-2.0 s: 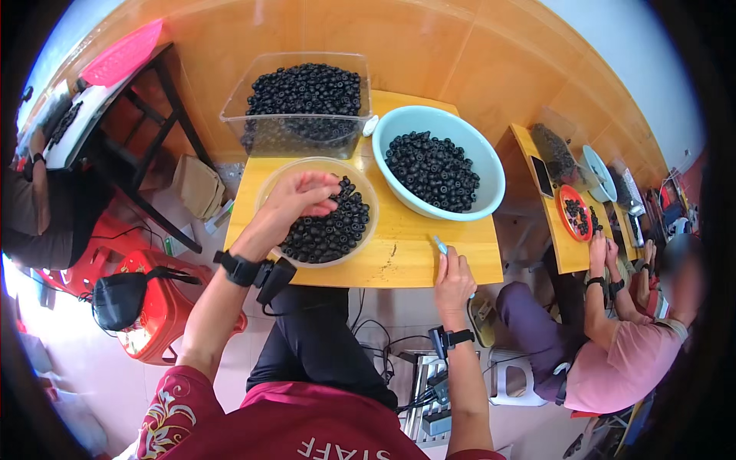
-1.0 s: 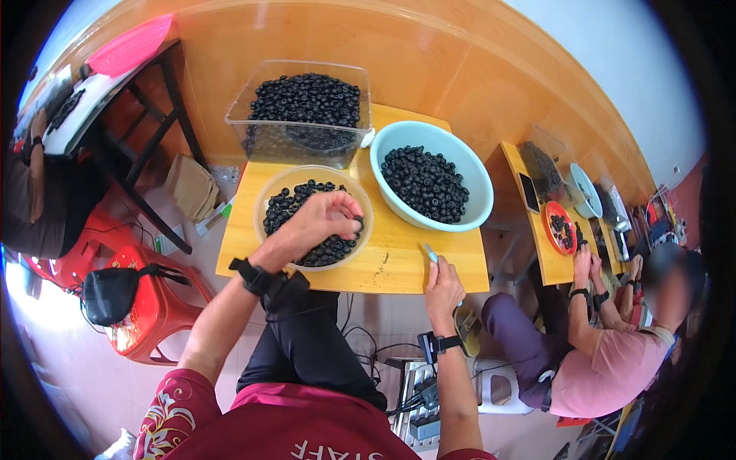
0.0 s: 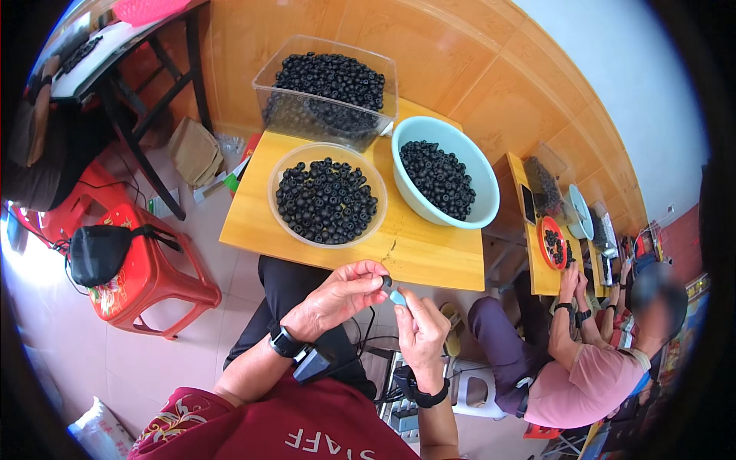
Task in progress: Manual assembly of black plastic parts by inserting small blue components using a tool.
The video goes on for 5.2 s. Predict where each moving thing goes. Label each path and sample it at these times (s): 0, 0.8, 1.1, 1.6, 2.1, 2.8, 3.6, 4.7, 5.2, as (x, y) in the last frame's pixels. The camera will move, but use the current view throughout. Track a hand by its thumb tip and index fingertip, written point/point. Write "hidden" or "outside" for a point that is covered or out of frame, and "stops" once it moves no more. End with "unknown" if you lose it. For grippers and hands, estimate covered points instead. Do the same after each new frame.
small blue-handled knife: (398, 298) (422, 277) (418, 285) (402, 295) (408, 307) (397, 317) (391, 323) (394, 293) (393, 293)
left hand: (377, 280)/(382, 271) (377, 291)/(383, 286) (371, 279)/(379, 272) (368, 279)/(380, 271) (398, 273)/(404, 273) (355, 198)/(356, 199) (361, 212)/(366, 209) (375, 274)/(384, 266) (373, 275)/(379, 268)
right hand: (398, 305)/(402, 292) (424, 287)/(425, 275) (420, 292)/(422, 280) (404, 302)/(405, 291) (409, 314)/(410, 305) (400, 324)/(401, 315) (392, 328)/(393, 319) (395, 302)/(399, 287) (394, 300)/(398, 286)

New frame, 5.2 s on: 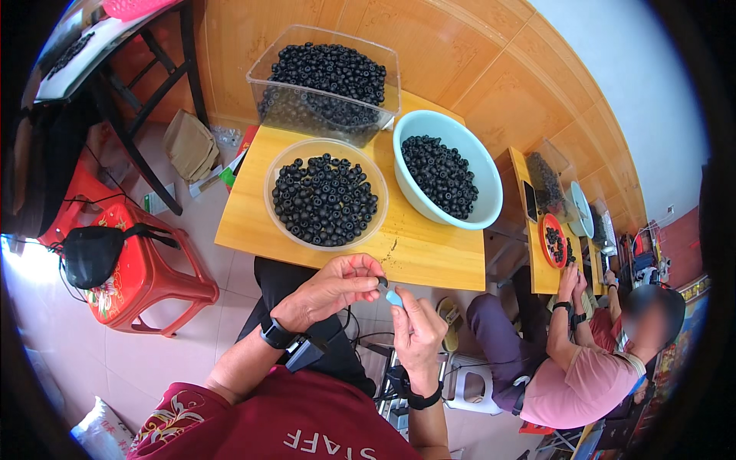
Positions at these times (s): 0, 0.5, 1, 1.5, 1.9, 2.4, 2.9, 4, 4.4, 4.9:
small blue-handled knife: (393, 298) (420, 283) (410, 291) (403, 295) (396, 297) (382, 298) hidden (403, 288) (385, 298) (384, 299)
small round black plastic part: (382, 282) (379, 282) (375, 279) (359, 273) (368, 279) stops
left hand: (373, 280)/(379, 272) (370, 280)/(377, 274) (366, 279)/(376, 267) (366, 282)/(359, 268) (364, 271)/(367, 270) (362, 279)/(373, 272) (363, 280)/(369, 275) stops
right hand: (394, 305)/(399, 291) (421, 291)/(424, 280) (411, 298)/(415, 282) (404, 303)/(407, 292) (397, 304)/(400, 293) (384, 305)/(388, 291) unknown

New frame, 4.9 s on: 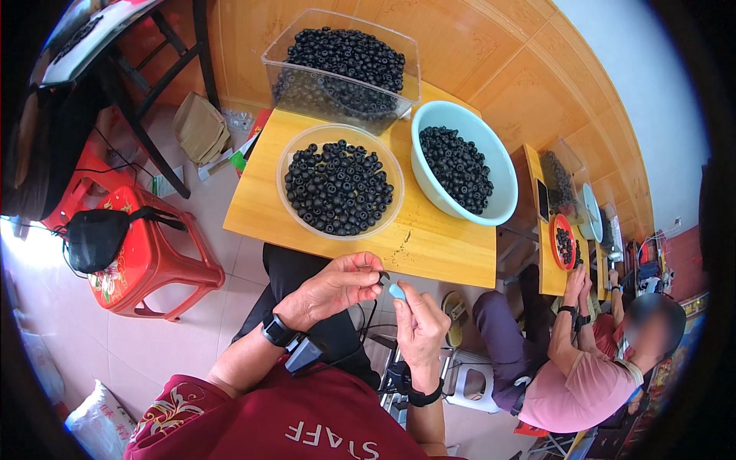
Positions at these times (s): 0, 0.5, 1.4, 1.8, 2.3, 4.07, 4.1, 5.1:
small blue-handled knife: (397, 292) (425, 280) (405, 300) (396, 305) (414, 296) (415, 284) (414, 284) (416, 299)
small round black plastic part: hidden hidden hidden (337, 202) (389, 259) (389, 277) (389, 277) (434, 235)
left hand: (375, 274)/(378, 267) (381, 273)/(389, 268) (350, 192)/(354, 186) (334, 205)/(342, 194) (383, 256)/(391, 248) (380, 275)/(392, 266) (380, 275)/(393, 265) (438, 231)/(437, 225)
right hand: (396, 300)/(401, 285) (427, 289)/(429, 281) (407, 307)/(408, 299) (397, 311)/(399, 303) (413, 303)/(416, 291) (417, 292)/(420, 279) (416, 292)/(420, 280) (418, 305)/(419, 297)

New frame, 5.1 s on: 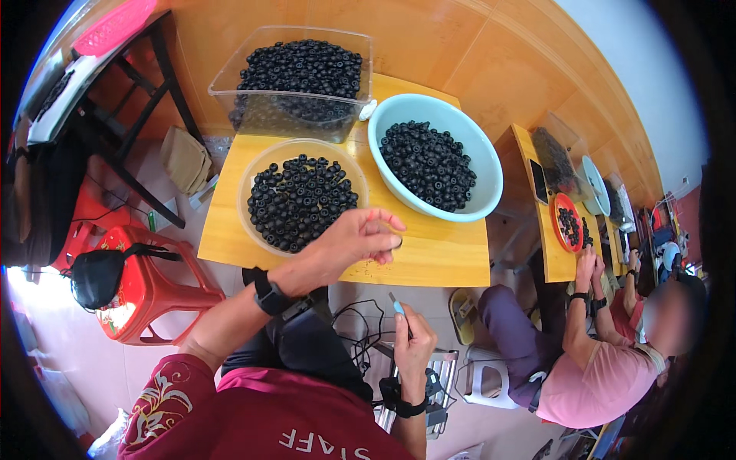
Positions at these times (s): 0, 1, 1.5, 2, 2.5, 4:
small blue-handled knife: (398, 308) (382, 313) (387, 319) (389, 308) (374, 308) (389, 297)
small round black plastic part: hidden hidden (309, 205) (359, 287) (360, 293) (349, 289)
left hand: (401, 238)/(402, 231) (292, 204)/(297, 193) (302, 215)/(302, 201) (351, 290)/(362, 276) (351, 292)/(361, 282) (345, 288)/(356, 282)
right hand: (400, 315)/(401, 306) (385, 320)/(386, 310) (389, 326)/(392, 316) (391, 316)/(394, 303) (374, 316)/(378, 300) (392, 305)/(394, 294)

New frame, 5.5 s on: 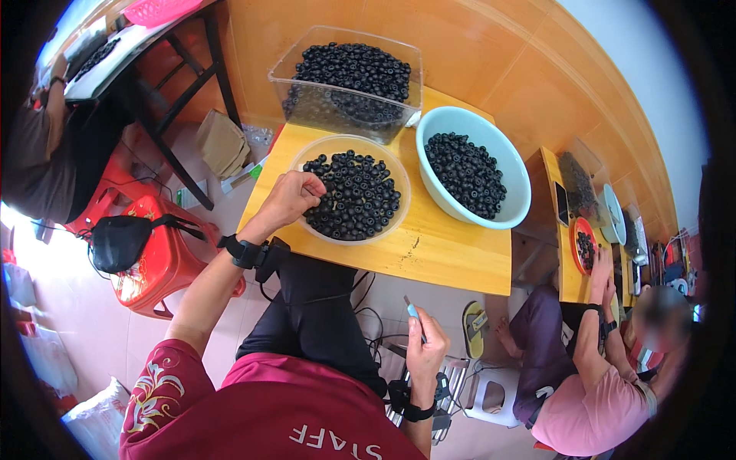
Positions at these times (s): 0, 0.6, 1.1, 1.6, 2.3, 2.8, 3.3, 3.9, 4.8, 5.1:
small blue-handled knife: (412, 312) (411, 314) (416, 304) (401, 300) (416, 286) (424, 285) (417, 299) (447, 301) (414, 285) (409, 282)
small round black plastic part: hidden (333, 199) (390, 275) (389, 281) (391, 285) (385, 274) (391, 262) hidden hidden hidden
left hand: (317, 203)/(320, 194) (332, 206)/(335, 199) (382, 270)/(394, 265) (380, 279)/(389, 272) (384, 278)/(387, 274) (376, 269)/(380, 264) (389, 264)/(400, 256) (468, 145)/(458, 136) (352, 206)/(360, 191) (350, 213)/(345, 195)
right hand: (414, 319)/(416, 309) (413, 322)/(415, 312) (415, 311)/(418, 300) (403, 307)/(406, 292) (419, 293)/(423, 280) (426, 293)/(430, 279) (421, 305)/(423, 295) (448, 308)/(449, 300) (415, 294)/(418, 283) (411, 290)/(414, 281)

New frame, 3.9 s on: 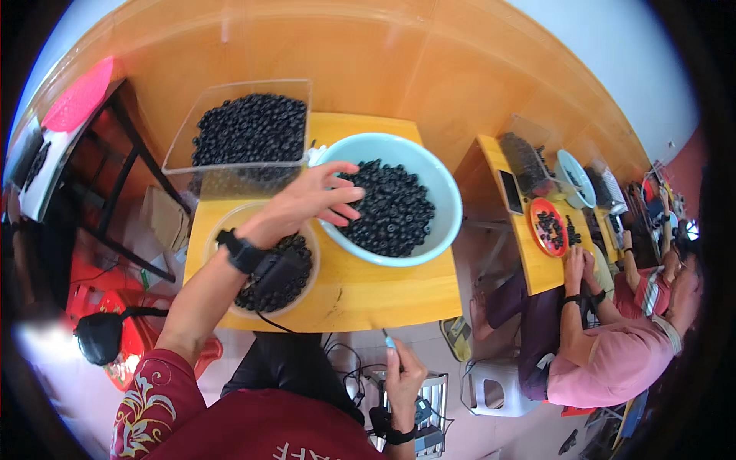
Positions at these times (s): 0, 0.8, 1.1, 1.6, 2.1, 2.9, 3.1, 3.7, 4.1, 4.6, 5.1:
small blue-handled knife: (390, 343) (346, 339) (343, 335) (359, 331) (345, 324) (375, 316) (364, 322) (392, 327) (368, 318) (371, 312) (383, 318)
small round black plastic part: hidden hidden (270, 269) (328, 306) (331, 309) (326, 320) (325, 310) (354, 282) (358, 298) (351, 304) hidden
left hand: (357, 191)/(354, 177) (275, 271)/(277, 256) (273, 280)/(264, 264) (319, 306)/(329, 297) (319, 309)/(330, 302) (316, 318)/(324, 312) (314, 307)/(321, 300) (348, 282)/(352, 276) (348, 295)/(356, 290) (342, 302)/(349, 295) (365, 205)/(380, 188)
right hand: (391, 350)/(392, 340) (348, 348)/(350, 336) (345, 344)/(348, 333) (358, 339)/(361, 326) (344, 333)/(349, 318) (377, 324)/(378, 313) (367, 328)/(369, 317) (394, 335)/(397, 319) (367, 325)/(372, 310) (370, 321)/(375, 306) (386, 327)/(388, 316)

